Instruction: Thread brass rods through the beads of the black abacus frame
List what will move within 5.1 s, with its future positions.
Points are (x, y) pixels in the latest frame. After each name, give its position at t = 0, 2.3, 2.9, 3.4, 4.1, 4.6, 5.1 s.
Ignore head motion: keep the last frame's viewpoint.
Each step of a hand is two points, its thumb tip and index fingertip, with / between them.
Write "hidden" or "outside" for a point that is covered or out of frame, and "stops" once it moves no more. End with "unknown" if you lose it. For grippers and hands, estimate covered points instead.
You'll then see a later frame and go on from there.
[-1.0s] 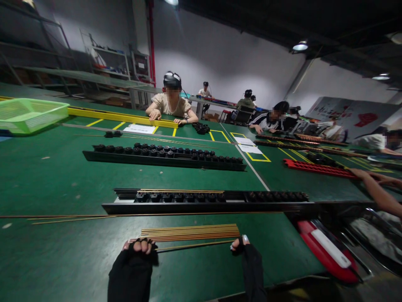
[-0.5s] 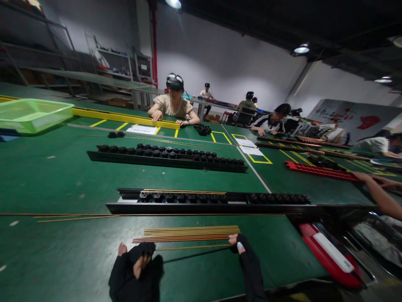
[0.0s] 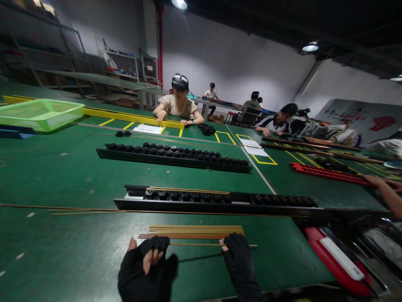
thin brass rod: (209, 245) (195, 196) (198, 197) (196, 199) (190, 196) stops
right hand: (228, 244)/(221, 243) (215, 191)/(213, 188) (211, 205)/(209, 200) (207, 203)/(214, 200) (205, 200)/(209, 203) stops

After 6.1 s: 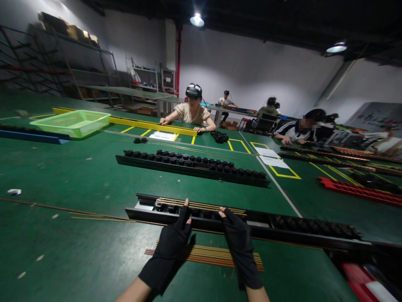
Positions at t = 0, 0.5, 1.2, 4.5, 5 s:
left hand: (190, 229)/(194, 211) (186, 222)/(186, 204) (190, 222)/(198, 213) (202, 199)/(202, 196) (201, 198)/(202, 195)
right hand: (223, 216)/(220, 209) (231, 215)/(229, 206) (198, 238)/(188, 225) (223, 191)/(227, 186) (224, 191)/(229, 184)

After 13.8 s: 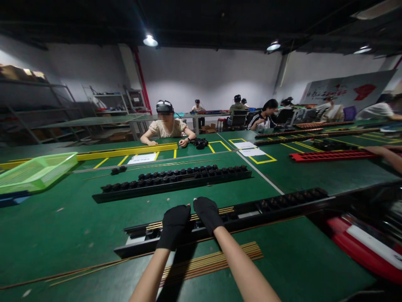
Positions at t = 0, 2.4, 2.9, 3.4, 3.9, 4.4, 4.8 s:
left hand: (188, 213)/(187, 211) (178, 191)/(183, 187) (180, 192)/(183, 189) (183, 193)/(184, 189) (185, 193)/(185, 190) stops
right hand: (191, 212)/(195, 206) (187, 193)/(189, 189) (186, 205)/(187, 209) (195, 198)/(197, 201) (196, 199)/(196, 202) (200, 200)/(205, 200) (199, 200)/(203, 193)

